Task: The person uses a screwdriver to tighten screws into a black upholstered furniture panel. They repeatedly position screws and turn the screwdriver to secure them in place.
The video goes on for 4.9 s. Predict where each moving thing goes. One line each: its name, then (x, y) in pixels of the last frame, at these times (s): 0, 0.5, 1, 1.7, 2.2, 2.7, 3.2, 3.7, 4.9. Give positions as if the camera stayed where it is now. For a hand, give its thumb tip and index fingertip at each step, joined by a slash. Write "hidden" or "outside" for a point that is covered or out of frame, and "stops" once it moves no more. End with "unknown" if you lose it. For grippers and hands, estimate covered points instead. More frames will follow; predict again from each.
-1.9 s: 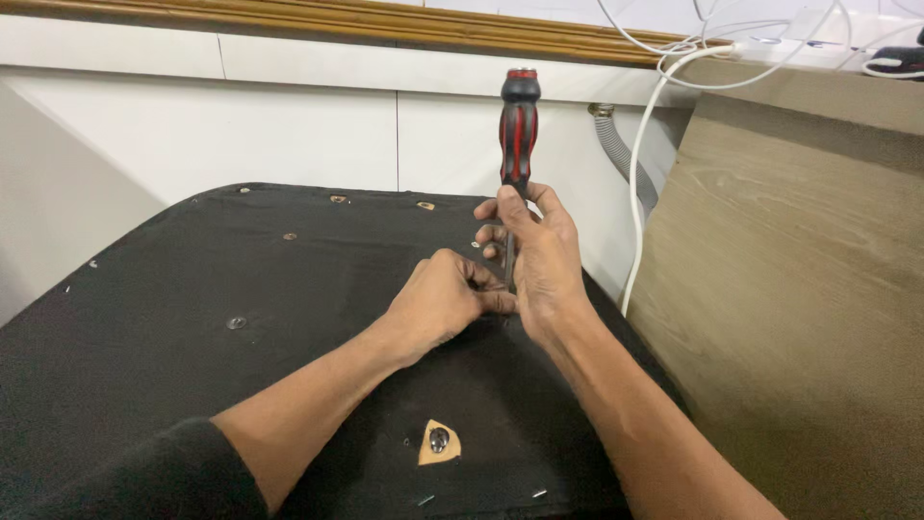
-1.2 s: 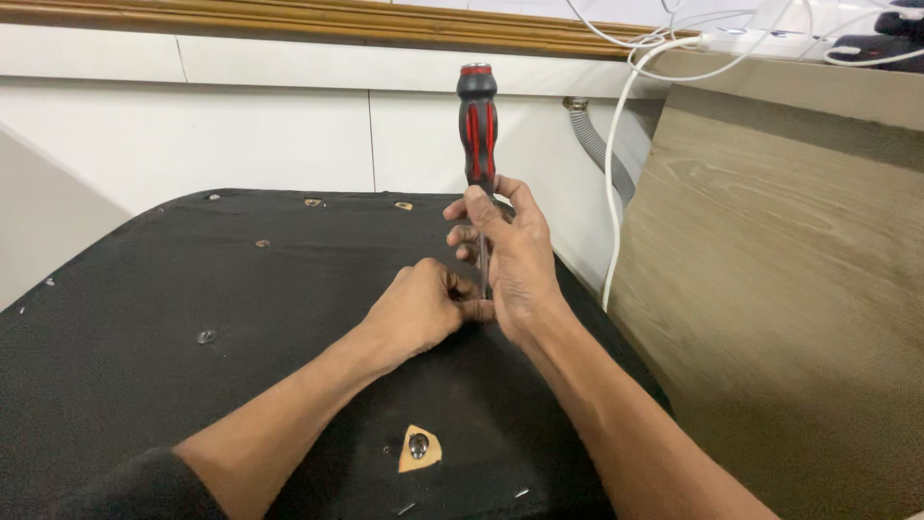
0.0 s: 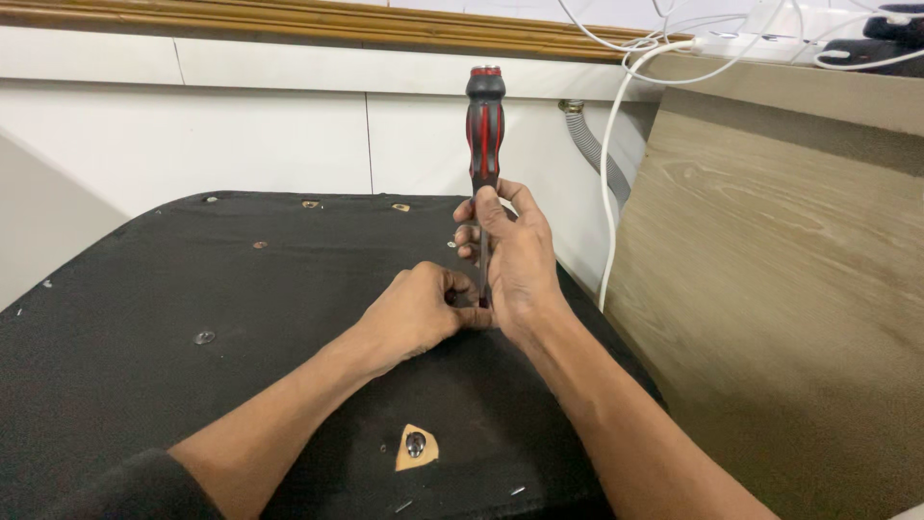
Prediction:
left hand: (493, 320)/(464, 326) (492, 320)/(467, 326) (491, 317)/(464, 326) (490, 316)/(478, 308) (489, 316)/(468, 316) (490, 306)/(486, 310) (488, 306)/(479, 304) (492, 307)/(477, 303) (493, 300)/(486, 298)

